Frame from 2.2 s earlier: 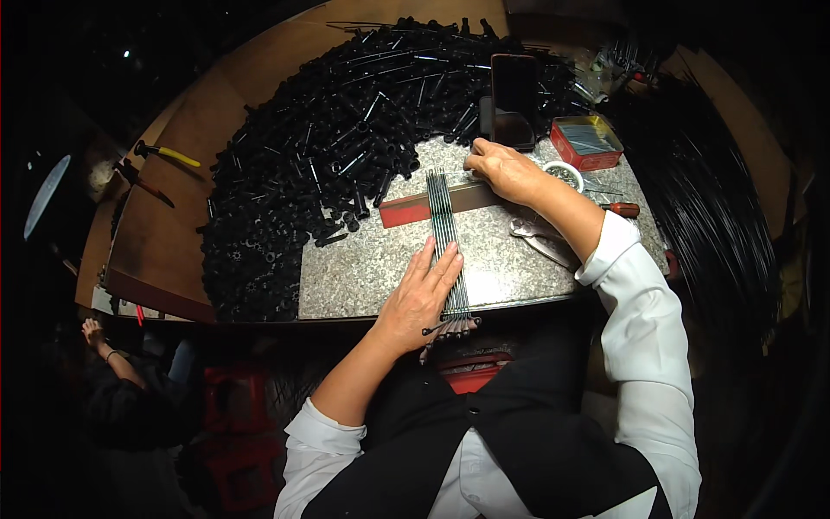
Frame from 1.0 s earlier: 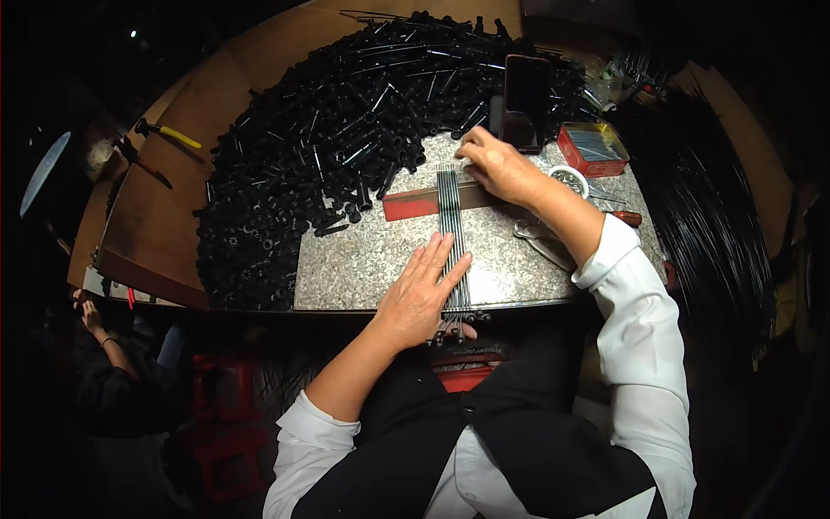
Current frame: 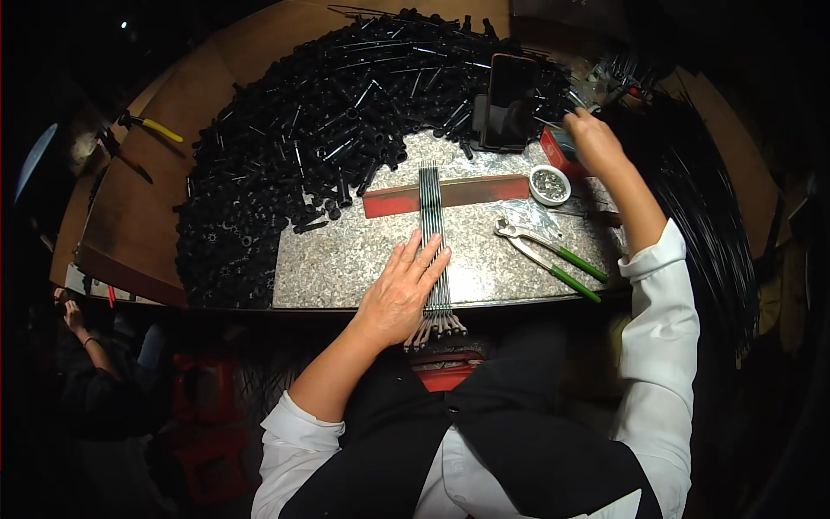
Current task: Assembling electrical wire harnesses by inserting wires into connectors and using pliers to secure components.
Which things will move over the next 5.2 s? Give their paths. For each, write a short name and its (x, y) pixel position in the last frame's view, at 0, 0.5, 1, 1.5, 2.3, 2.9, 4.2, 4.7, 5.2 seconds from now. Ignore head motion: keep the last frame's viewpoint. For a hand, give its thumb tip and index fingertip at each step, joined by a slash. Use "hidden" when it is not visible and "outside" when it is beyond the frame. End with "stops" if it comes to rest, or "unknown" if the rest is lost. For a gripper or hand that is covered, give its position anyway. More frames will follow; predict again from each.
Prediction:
bundle of black metal ribs: (436, 263) (436, 260) (436, 259) (436, 259) (436, 259) (436, 258) (435, 261) (418, 275) (424, 277)
thin silver wire pin: hidden (450, 166) (447, 167) (447, 167) (442, 166) (440, 167) (427, 170) hidden hidden
right hand: (576, 135)/(572, 126) (476, 170)/(470, 166) (474, 170)/(473, 168) (473, 166)/(473, 169) (475, 163)/(462, 155) (474, 164)/(459, 157) (459, 166)/(433, 155) (554, 147)/(552, 140) (566, 141)/(564, 136)

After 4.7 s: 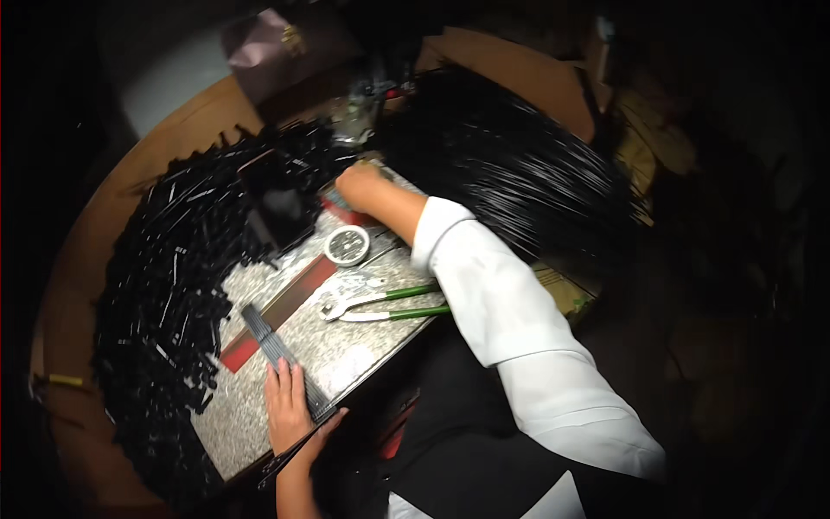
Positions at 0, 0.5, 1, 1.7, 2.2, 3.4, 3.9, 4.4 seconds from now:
bundle of black metal ribs: (306, 387) (311, 386) (278, 432) (294, 449) (298, 444) (306, 422) (313, 435) (286, 376)
thin silver wire pin: hidden hidden (304, 357) (294, 399) (292, 405) (268, 451) (162, 406) hidden
left hand: (341, 411)/(296, 369) (352, 422)/(304, 367) (328, 447)/(297, 392) (304, 424)/(289, 407) (299, 418)/(291, 401) (352, 422)/(318, 389) (365, 423)/(327, 375) (250, 333)/(256, 332)
right hand: (356, 197)/(351, 192) (362, 186)/(358, 182) (333, 348)/(308, 349) (339, 380)/(288, 397) (341, 389)/(297, 406) (309, 435)/(248, 423) (187, 399)/(191, 388) (238, 118)/(222, 40)

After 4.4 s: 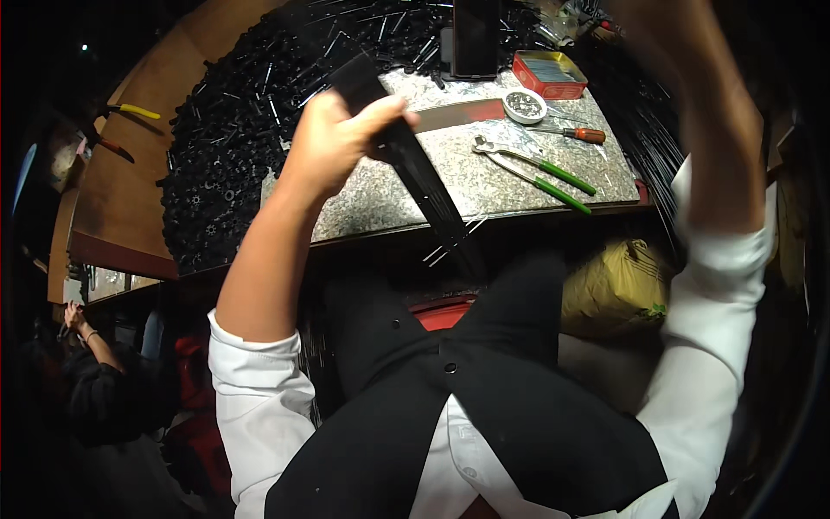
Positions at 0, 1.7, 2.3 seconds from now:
bundle of black metal ribs: (410, 162) (436, 214) hidden
left hand: (404, 100)/(403, 108) (441, 160)/(438, 110) (462, 198)/(446, 116)

